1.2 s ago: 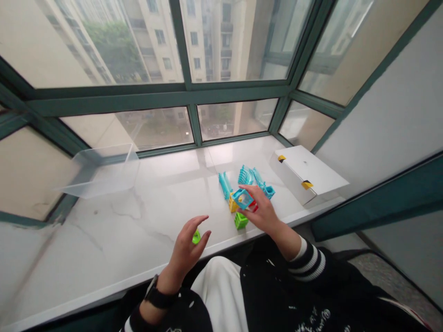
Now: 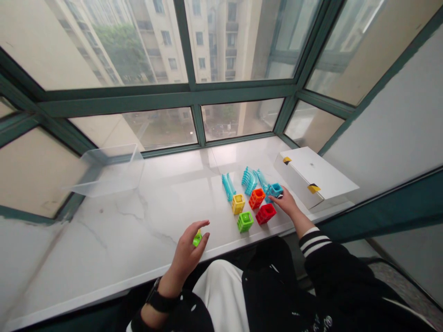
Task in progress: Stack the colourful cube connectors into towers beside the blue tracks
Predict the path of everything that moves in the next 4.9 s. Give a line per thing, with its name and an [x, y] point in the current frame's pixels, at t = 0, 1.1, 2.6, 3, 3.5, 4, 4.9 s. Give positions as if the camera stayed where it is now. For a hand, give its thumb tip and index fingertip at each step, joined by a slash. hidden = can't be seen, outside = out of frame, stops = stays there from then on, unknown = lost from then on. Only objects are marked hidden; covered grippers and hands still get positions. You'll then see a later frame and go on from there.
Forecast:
green cube connector: [197, 240] [197, 240] [211, 228] [214, 233] [215, 236] stops
yellow cube connector: hidden [195, 231] [180, 222] [184, 223] [193, 224] [216, 214] [241, 195]
left hand: [206, 234]/[208, 223] [193, 249]/[191, 227] [179, 225]/[176, 217] [175, 225]/[182, 221] [182, 225]/[195, 220] [208, 214]/[220, 211] [238, 208]/[237, 198]
right hand: [269, 196]/[274, 188] [295, 190]/[298, 183] [211, 236]/[208, 218] [216, 240]/[212, 231] [210, 233]/[204, 214] [220, 225]/[215, 205] [245, 201]/[242, 189]

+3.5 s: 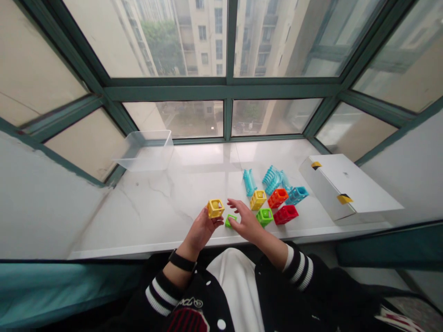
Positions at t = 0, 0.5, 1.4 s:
yellow cube connector: [215, 208] [239, 203] [262, 191]
left hand: [207, 207]/[217, 206] [232, 201]/[242, 201] [257, 203]/[258, 193]
right hand: [230, 220]/[226, 201] [242, 213]/[240, 194] [266, 198]/[264, 185]

